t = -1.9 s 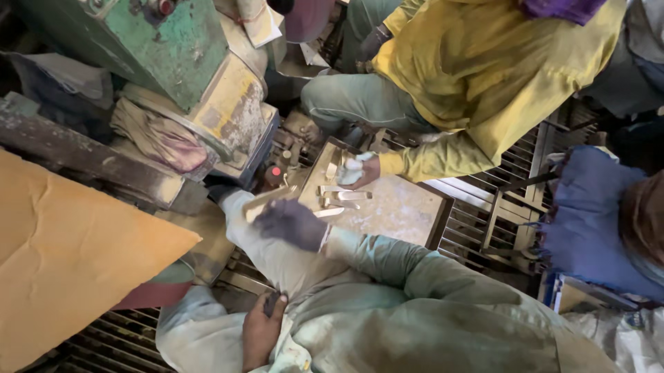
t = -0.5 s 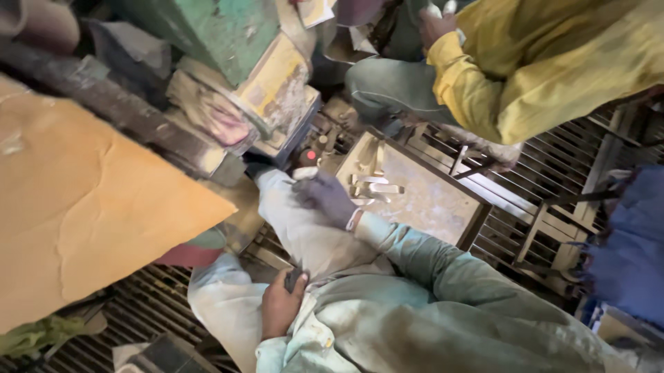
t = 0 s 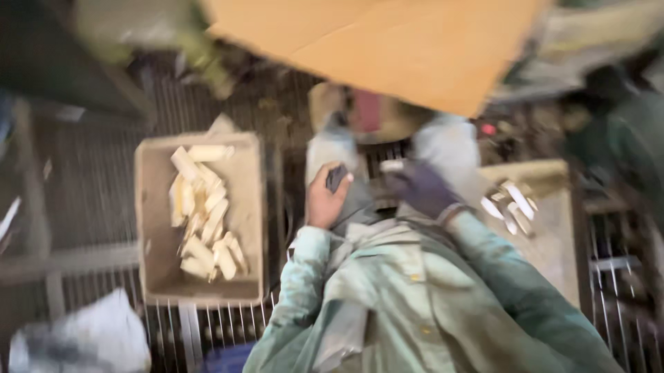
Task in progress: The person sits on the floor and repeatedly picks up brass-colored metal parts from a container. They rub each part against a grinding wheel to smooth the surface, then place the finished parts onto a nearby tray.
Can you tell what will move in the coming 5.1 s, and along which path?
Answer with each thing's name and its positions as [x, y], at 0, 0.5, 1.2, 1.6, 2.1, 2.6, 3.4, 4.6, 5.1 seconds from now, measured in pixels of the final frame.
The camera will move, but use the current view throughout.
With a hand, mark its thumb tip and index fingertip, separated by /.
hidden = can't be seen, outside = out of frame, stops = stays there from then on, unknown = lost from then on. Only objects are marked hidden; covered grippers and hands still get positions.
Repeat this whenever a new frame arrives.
brass lever handle: [211, 153] [211, 153] [194, 150] [204, 153] [232, 186] [226, 181] [221, 178] [374, 180] [381, 181]
small dark pad: [336, 177] [245, 193] [238, 150] [247, 174] [257, 204] [251, 193] [253, 190] [360, 185] [361, 188]
left hand: [349, 177]/[339, 166] [256, 185]/[245, 183] [244, 152]/[229, 141] [250, 163]/[247, 156] [266, 198]/[257, 201] [262, 182]/[253, 190] [262, 178]/[254, 181] [376, 185]/[374, 177] [376, 187]/[376, 179]
right hand: [390, 182]/[385, 170] [404, 167]/[403, 155] [393, 180]/[391, 170] [393, 183]/[389, 172] [393, 180]/[389, 170] [391, 180]/[386, 171] [375, 182]/[383, 179] [395, 198]/[374, 185] [399, 198]/[381, 188]

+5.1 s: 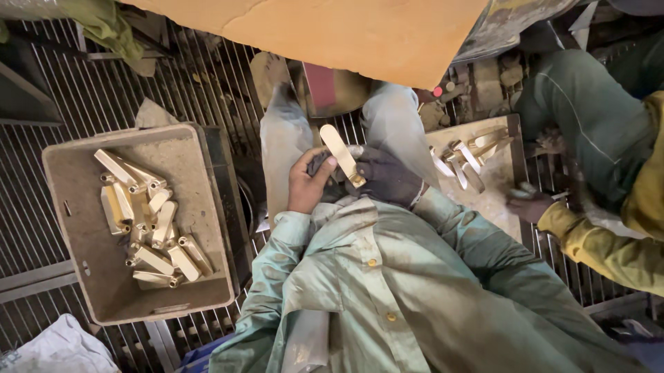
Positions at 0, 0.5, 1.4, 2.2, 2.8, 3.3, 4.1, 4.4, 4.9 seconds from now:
brass lever handle: [341, 154] [345, 156] [339, 141] [338, 136] [349, 148] [354, 143] [349, 129] [347, 125] [342, 123]
small dark pad: [317, 164] [308, 161] [319, 143] [321, 139] [334, 160] [309, 146] [332, 142] [335, 139] hidden
left hand: [333, 160]/[332, 152] [322, 156]/[322, 150] [334, 142]/[331, 125] [335, 135]/[333, 123] [347, 161]/[344, 136] [326, 147]/[319, 130] [330, 121]/[339, 120] [328, 121]/[337, 119] [324, 121]/[332, 116]
right hand: [360, 169]/[339, 160] [362, 171]/[341, 161] [343, 170]/[340, 147] [340, 160]/[336, 150] [358, 166]/[351, 140] [361, 163]/[366, 140] [352, 145]/[358, 129] [347, 137]/[350, 123] [343, 130]/[347, 121]

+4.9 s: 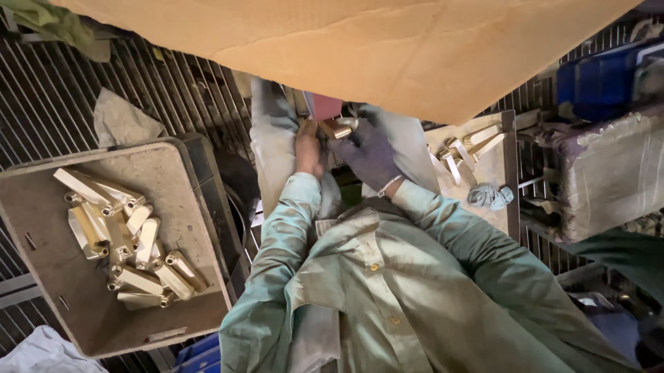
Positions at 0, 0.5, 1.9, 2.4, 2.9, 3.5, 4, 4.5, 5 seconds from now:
brass lever handle: [333, 127] [330, 124] [339, 148] [337, 172] [339, 167] [333, 143] [326, 131] [322, 129] [319, 127]
small dark pad: hidden hidden [320, 154] [308, 153] [308, 144] [317, 146] hidden hidden hidden
left hand: [311, 121]/[320, 115] [309, 115]/[317, 111] [312, 132]/[323, 122] [308, 156]/[317, 136] [316, 141]/[319, 130] [313, 124]/[326, 118] [310, 117]/[313, 113] [304, 111]/[314, 106] [298, 109]/[315, 102]
right hand: [337, 143]/[341, 131] [329, 134]/[328, 119] [346, 184]/[354, 155] [354, 208]/[357, 172] [354, 193]/[344, 170] [332, 189]/[331, 170] [328, 165]/[322, 138] [318, 151]/[322, 145] [319, 141]/[324, 136]

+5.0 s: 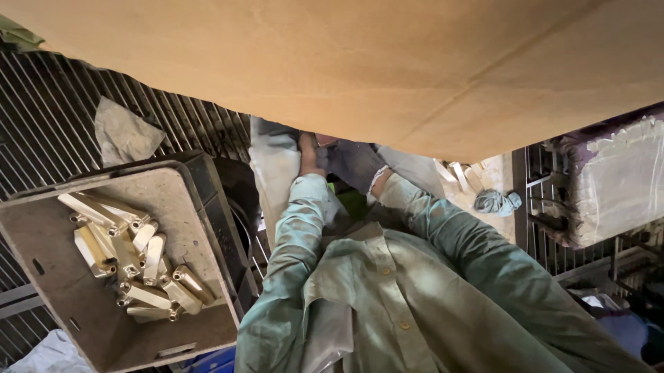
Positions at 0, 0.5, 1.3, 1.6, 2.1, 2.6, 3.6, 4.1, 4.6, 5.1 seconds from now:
brass lever handle: [325, 140] [327, 134] [352, 200] [357, 207] [355, 199] [371, 187] [334, 162] [332, 156] [334, 151] [333, 149]
small dark pad: hidden hidden [310, 175] [309, 186] [329, 203] [338, 207] [311, 163] hidden hidden hidden
left hand: [302, 120]/[319, 111] [304, 112]/[318, 105] [311, 179]/[322, 166] [319, 188]/[322, 172] [321, 176]/[334, 183] [333, 187]/[346, 197] [324, 160]/[322, 145] [317, 147]/[322, 142] [315, 136]/[323, 131] [317, 130]/[322, 126]
right hand: [325, 157]/[330, 152] [325, 159]/[334, 147] [376, 209]/[354, 212] [384, 218]/[350, 210] [363, 232]/[353, 194] [369, 213]/[360, 210] [344, 196]/[340, 171] [339, 191]/[339, 185] [337, 161]/[332, 165] [337, 165]/[336, 170]

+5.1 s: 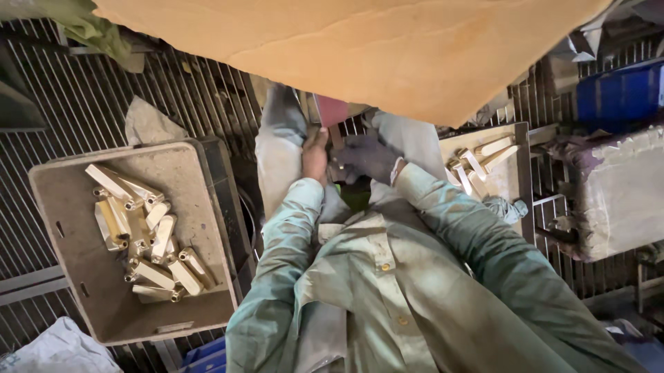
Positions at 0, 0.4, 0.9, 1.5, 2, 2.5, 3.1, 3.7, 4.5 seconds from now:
brass lever handle: [336, 143] [339, 144] [339, 143] [337, 143] [334, 143] [340, 168] [336, 142] stops
small dark pad: hidden hidden hidden hidden [322, 161] [320, 153] [319, 144] hidden hidden
left hand: [323, 127]/[328, 125] [327, 138]/[332, 134] [326, 131]/[334, 130] [329, 128]/[333, 127] [336, 156]/[327, 150] [329, 162]/[335, 149] [332, 142]/[331, 130] [325, 135]/[334, 136] [324, 125]/[333, 124]
right hand: [338, 155]/[337, 160] [342, 170]/[343, 162] [342, 153]/[334, 156] [343, 165]/[339, 163] [341, 175]/[350, 154] [354, 207]/[345, 192] [335, 167]/[336, 149] [335, 161]/[337, 171] [334, 152]/[335, 158]

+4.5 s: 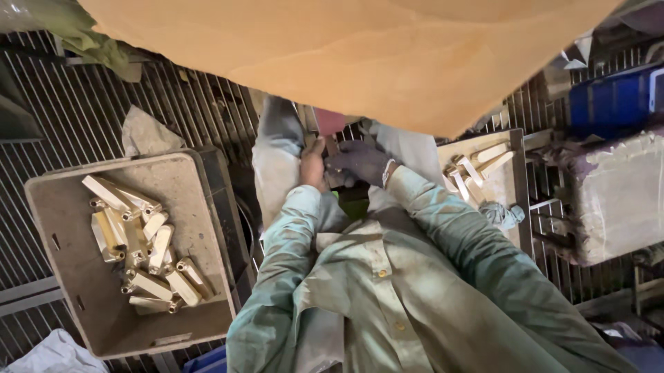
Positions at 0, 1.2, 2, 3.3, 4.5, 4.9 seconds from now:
brass lever handle: [333, 150] [333, 156] [330, 146] [357, 161] [345, 130] [338, 133]
small dark pad: hidden hidden hidden [329, 167] [333, 153] [333, 151]
left hand: [321, 135]/[329, 133] [324, 147]/[328, 143] [320, 130]/[330, 128] [323, 152]/[337, 142] [324, 138]/[324, 134] [325, 138]/[329, 132]
right hand: [331, 162]/[332, 168] [335, 186]/[333, 182] [332, 161]/[326, 160] [362, 174]/[368, 148] [352, 138]/[353, 123] [347, 117]/[345, 102]

